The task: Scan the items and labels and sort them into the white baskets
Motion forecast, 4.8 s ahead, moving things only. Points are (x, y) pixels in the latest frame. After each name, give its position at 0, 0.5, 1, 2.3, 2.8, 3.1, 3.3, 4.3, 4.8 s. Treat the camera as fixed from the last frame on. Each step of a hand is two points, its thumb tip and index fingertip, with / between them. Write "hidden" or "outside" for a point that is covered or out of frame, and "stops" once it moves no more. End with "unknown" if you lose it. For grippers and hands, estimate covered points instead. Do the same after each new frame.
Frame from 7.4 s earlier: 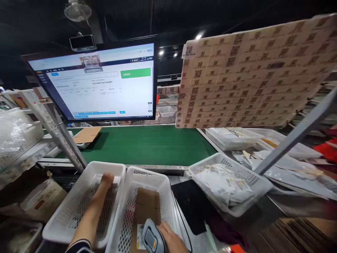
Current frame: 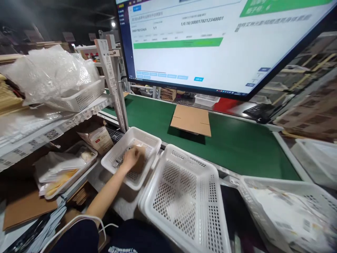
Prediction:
gray handheld barcode scanner: hidden hidden (193, 201) (210, 237) (204, 232) (187, 204) (186, 203) (203, 226) (207, 219)
small brown cardboard sheet: (139, 159) (139, 159) hidden (174, 163) (228, 242) stops
white shipping label: hidden hidden (158, 146) (169, 211) stops
small silvery packaged item: (120, 160) (120, 160) (120, 160) (120, 160) (143, 161) (164, 162) (173, 171) (175, 184) (173, 177)
left hand: (139, 153)/(138, 155) (135, 148)/(133, 150) (149, 144)/(149, 144) (154, 153)/(155, 148) unknown

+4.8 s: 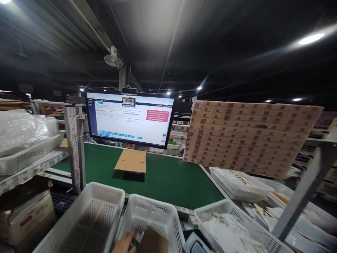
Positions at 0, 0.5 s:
small silvery packaged item: (129, 227) (127, 220)

